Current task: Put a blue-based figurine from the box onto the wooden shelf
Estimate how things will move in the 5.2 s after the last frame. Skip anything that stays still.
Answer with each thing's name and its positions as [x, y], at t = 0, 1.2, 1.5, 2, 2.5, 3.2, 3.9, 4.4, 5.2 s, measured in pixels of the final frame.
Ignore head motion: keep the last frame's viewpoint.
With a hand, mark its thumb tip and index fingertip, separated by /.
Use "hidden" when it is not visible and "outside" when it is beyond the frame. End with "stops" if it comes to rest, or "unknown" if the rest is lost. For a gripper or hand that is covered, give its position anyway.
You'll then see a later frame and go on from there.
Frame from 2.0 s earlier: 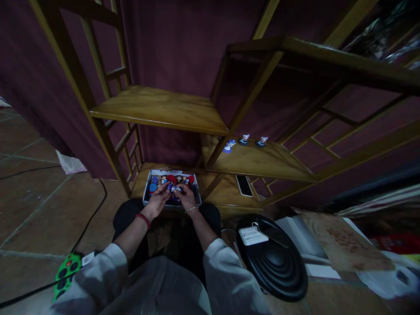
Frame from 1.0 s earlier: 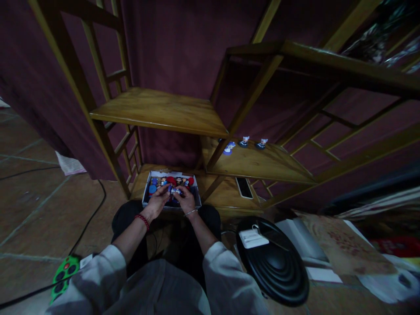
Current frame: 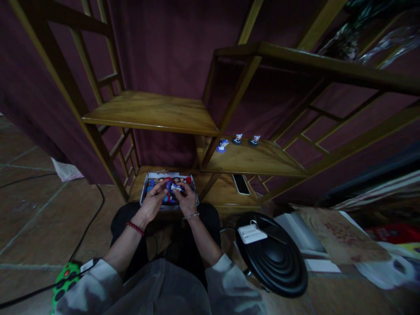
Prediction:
left hand: [168, 190]/[168, 180] [172, 187]/[172, 177] [172, 188]/[173, 178] [176, 189]/[176, 177] [176, 191]/[177, 178] [171, 188]/[169, 173] [171, 187]/[171, 173] [173, 187]/[173, 175] [173, 189]/[173, 176]
right hand: [175, 190]/[176, 185] [178, 189]/[179, 184] [178, 189]/[179, 183] [181, 187]/[181, 180] [181, 188]/[181, 181] [180, 187]/[180, 179] [183, 187]/[184, 177] [182, 187]/[183, 180] [181, 188]/[183, 181]

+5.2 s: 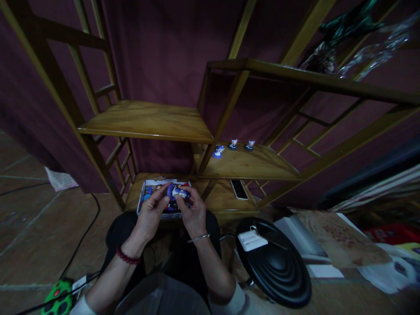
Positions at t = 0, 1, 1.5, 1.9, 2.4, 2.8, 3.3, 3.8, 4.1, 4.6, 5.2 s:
small white figurine with round blue base: [176, 192] [176, 193] [173, 193] [172, 189] [172, 188] [172, 191] [175, 193] [174, 193] [175, 192] [188, 194] [208, 192]
left hand: [170, 197]/[170, 184] [171, 198]/[171, 186] [169, 197]/[170, 186] [171, 193]/[173, 183] [173, 194]/[174, 186] [174, 195]/[174, 188] [176, 198]/[176, 191] [176, 197]/[176, 190] [177, 196]/[178, 189] [189, 196]/[188, 191] [204, 194]/[204, 193]
right hand: [178, 196]/[180, 188] [179, 196]/[179, 191] [176, 197]/[172, 191] [176, 195]/[170, 188] [177, 197]/[170, 191] [178, 199]/[172, 192] [182, 201]/[174, 196] [181, 200]/[174, 196] [180, 199]/[173, 193] [190, 196]/[185, 190] [211, 194]/[208, 182]

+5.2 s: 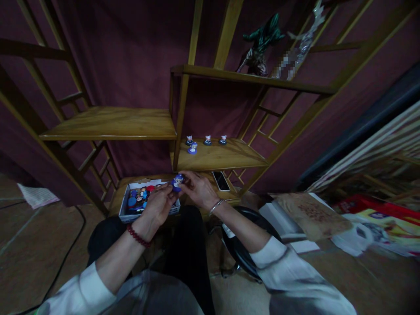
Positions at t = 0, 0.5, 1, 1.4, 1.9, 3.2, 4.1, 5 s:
small white figurine with round blue base: [178, 183] [196, 175] [207, 170] [213, 162] [218, 151] [212, 145] stops
left hand: [175, 185]/[174, 184] [192, 178]/[191, 176] [204, 173]/[203, 172] [211, 170]/[211, 165] [214, 168]/[216, 157] [217, 162]/[212, 152] unknown
right hand: [181, 185]/[178, 174] [194, 186]/[195, 173] [206, 179]/[208, 165] [211, 171]/[211, 161] [217, 159]/[217, 152] [213, 152]/[211, 147] stops

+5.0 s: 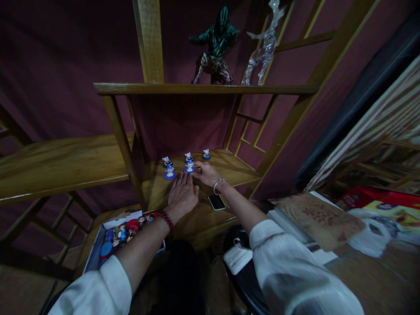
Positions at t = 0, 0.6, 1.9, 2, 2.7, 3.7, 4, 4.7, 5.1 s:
right hand: [192, 174]/[189, 167] [192, 174]/[189, 166] [192, 174]/[189, 165] [192, 174]/[189, 166] [201, 168]/[192, 160] [197, 163]/[190, 159] [197, 164]/[190, 161] [199, 165]/[189, 161] [204, 169]/[196, 165]

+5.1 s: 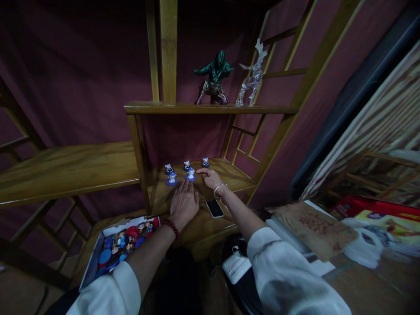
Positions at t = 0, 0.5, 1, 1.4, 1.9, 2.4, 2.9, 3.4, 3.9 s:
left hand: [197, 193]/[193, 184] [190, 204]/[196, 196] [174, 228]/[189, 213] [159, 241]/[176, 223] [145, 249]/[154, 242] [113, 263]/[121, 255] [113, 260]/[118, 256] stops
right hand: [204, 176]/[196, 173] [200, 185]/[195, 182] [184, 206]/[180, 201] [171, 221]/[163, 215] [149, 238]/[140, 231] [138, 243]/[130, 241] [137, 245]/[135, 240] [138, 244]/[137, 237] [135, 244]/[133, 242]

